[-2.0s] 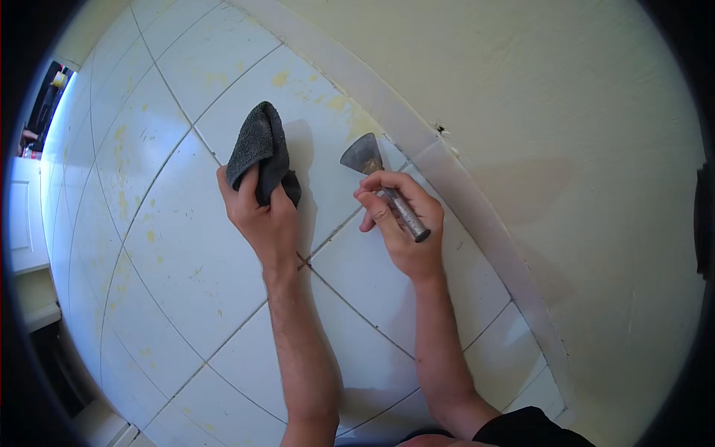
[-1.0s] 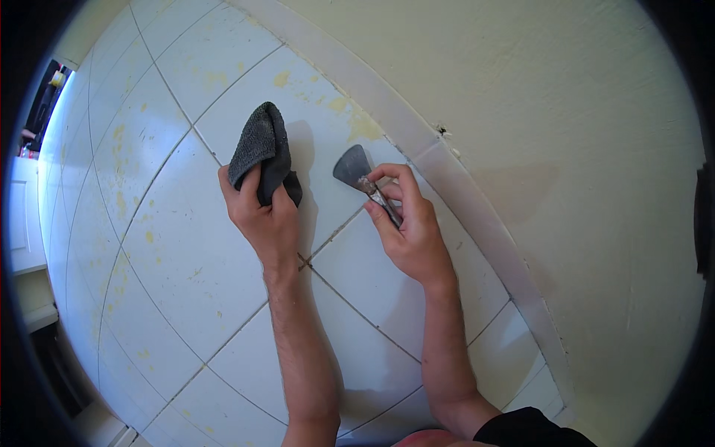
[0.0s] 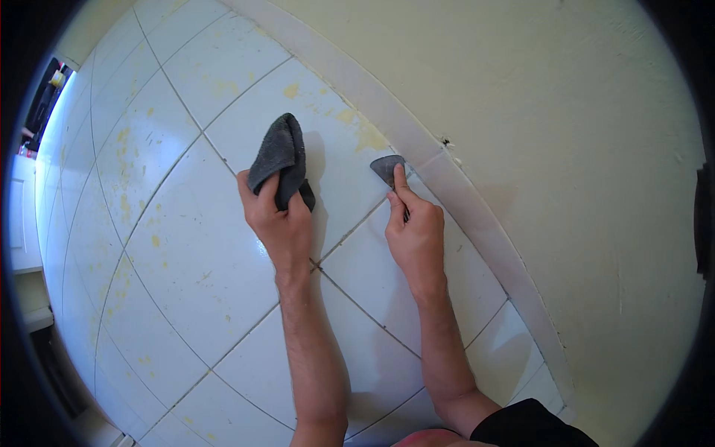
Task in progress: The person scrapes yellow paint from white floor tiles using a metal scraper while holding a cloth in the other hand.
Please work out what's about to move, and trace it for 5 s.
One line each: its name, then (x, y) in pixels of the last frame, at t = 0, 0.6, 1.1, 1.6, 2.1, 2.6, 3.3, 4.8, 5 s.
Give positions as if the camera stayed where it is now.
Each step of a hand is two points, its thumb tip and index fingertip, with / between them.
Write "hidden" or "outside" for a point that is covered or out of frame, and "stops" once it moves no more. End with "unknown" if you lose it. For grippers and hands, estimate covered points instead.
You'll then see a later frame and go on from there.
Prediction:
metal paint scraper: (395, 186) (396, 181) (392, 170) (398, 174) (401, 178) (400, 182) (402, 179) (397, 172) (392, 175)
right hand: (394, 196)/(399, 168) (394, 188)/(399, 168) (392, 180)/(392, 167) (398, 180)/(399, 167) (400, 182)/(402, 170) (399, 185)/(403, 172) (400, 186)/(401, 175) (392, 181)/(397, 164) (391, 184)/(394, 165)

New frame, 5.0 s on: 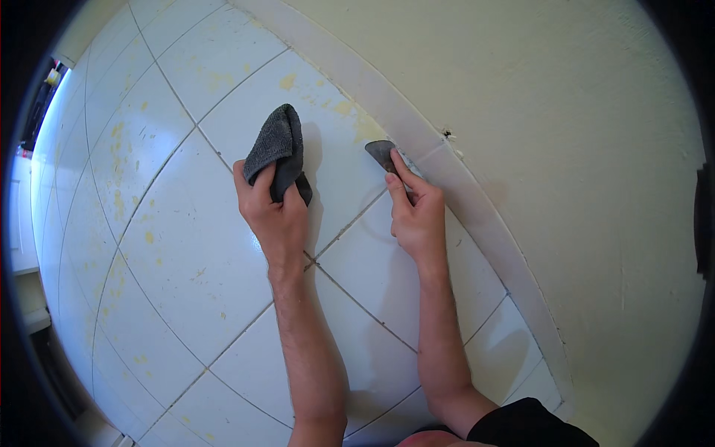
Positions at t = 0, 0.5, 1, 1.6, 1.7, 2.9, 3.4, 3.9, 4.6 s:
dark gray cloth: (281, 150) (280, 150) (279, 150) (282, 149) (281, 149) (280, 150) (260, 154) (264, 154) (267, 153)
metal paint scraper: (391, 169) (387, 170) (389, 167) (395, 169) (393, 169) (362, 179) (354, 191) (390, 177) (403, 179)
right hand: (390, 178)/(393, 159) (389, 180)/(393, 155) (387, 179)/(391, 156) (394, 188)/(397, 155) (390, 190)/(393, 160) (373, 200)/(368, 159) (371, 214)/(359, 167) (392, 199)/(399, 164) (407, 194)/(412, 175)

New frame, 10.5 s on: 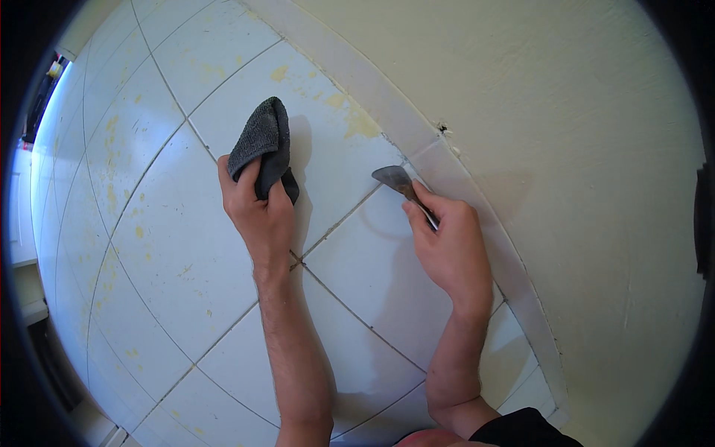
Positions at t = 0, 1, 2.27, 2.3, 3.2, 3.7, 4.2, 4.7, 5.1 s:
metal paint scraper: (407, 191) (384, 251) (393, 175) (393, 179) (397, 181) (392, 172) stops
right hand: (415, 202)/(420, 185) (401, 267)/(392, 233) (405, 194)/(404, 172) (404, 195)/(402, 173) (406, 196)/(404, 172) (394, 190)/(394, 167) (391, 186)/(393, 162) stops

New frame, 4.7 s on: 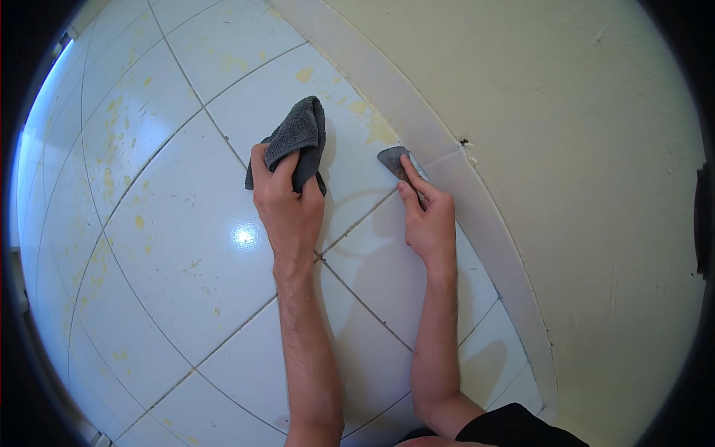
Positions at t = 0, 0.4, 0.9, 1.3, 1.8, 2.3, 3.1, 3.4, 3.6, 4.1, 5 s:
dark gray cloth: (295, 143) (293, 144) (291, 144) (292, 144) (294, 144) (293, 145) (363, 169) (351, 148) (248, 71) (328, 121) (290, 148)
metal paint scraper: (403, 174) (400, 175) (393, 177) (391, 169) (398, 176) (398, 178) (391, 267) (409, 265) (386, 248) (394, 239) (385, 187)
left hand: (302, 169)/(301, 143) (295, 171)/(296, 149) (291, 170)/(292, 148) (291, 170)/(291, 148) (292, 170)/(293, 148) (292, 171)/(294, 147) (381, 209)/(386, 191) (370, 177)/(369, 164) (272, 76)/(265, 73) (341, 145)/(338, 133) (294, 169)/(291, 140)
right hand: (400, 185)/(402, 163) (398, 186)/(402, 164) (391, 191)/(393, 167) (394, 184)/(399, 159) (399, 191)/(403, 166) (398, 193)/(400, 168) (411, 284)/(376, 257) (422, 280)/(392, 255) (406, 272)/(370, 239) (410, 262)/(380, 222) (392, 216)/(391, 174)

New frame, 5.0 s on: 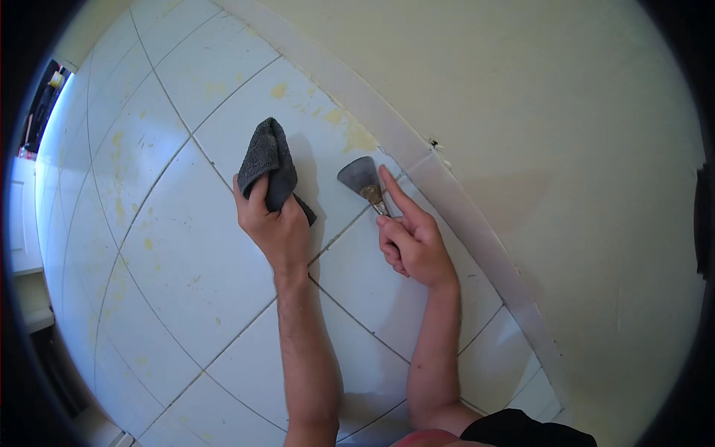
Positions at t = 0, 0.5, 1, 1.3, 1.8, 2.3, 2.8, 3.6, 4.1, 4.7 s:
metal paint scraper: (372, 194) (390, 188) (392, 177) (389, 178) (389, 182) (390, 176) (388, 180) (384, 177) stops
left hand: (277, 186)/(270, 159) (283, 182)/(277, 158) (287, 182)/(283, 160) stops
right hand: (379, 225)/(379, 180) (394, 208)/(396, 174) (401, 195)/(394, 167) (402, 191)/(393, 170) (399, 191)/(395, 167) (399, 188)/(393, 165) (398, 189)/(392, 164) (388, 189)/(384, 165) stops

